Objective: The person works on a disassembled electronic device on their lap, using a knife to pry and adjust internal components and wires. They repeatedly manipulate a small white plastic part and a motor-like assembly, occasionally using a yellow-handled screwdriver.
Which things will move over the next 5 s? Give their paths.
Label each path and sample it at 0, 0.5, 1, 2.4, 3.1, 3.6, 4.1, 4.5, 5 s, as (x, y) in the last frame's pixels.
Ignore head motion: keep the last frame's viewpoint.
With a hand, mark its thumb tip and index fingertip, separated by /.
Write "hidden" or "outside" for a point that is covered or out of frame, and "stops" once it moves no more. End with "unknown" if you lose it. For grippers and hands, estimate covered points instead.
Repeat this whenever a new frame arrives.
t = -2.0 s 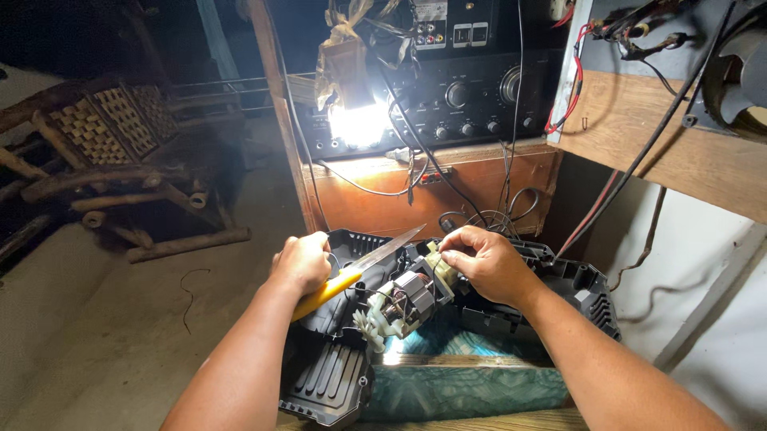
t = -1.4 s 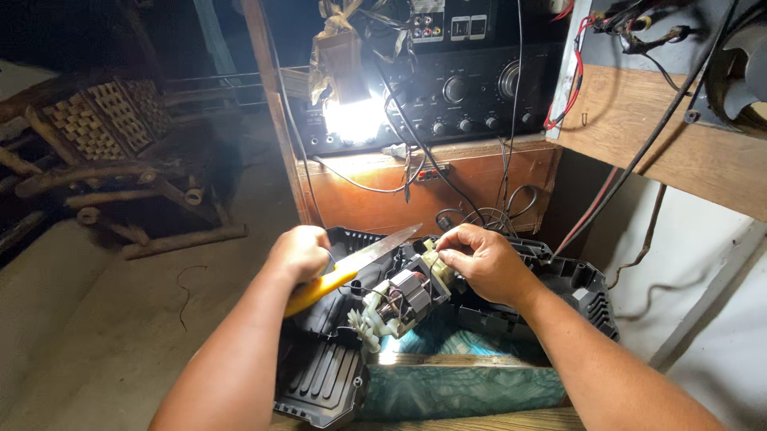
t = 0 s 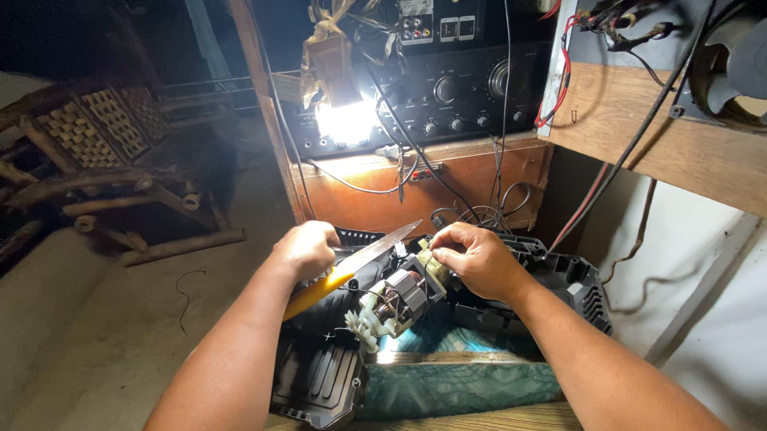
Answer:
thin lead wire with stripped copper end: (337, 248) (327, 257) hidden (409, 234) (392, 234) (406, 244) (413, 248) (419, 250) (422, 252)
left hand: (325, 259)/(335, 244) (326, 228)/(328, 221) (325, 268)/(337, 264) (395, 240)/(400, 238) (381, 242)/(387, 241) (395, 246)/(393, 245) (408, 245)/(406, 247) (415, 260)/(416, 253) (421, 260)/(419, 260)

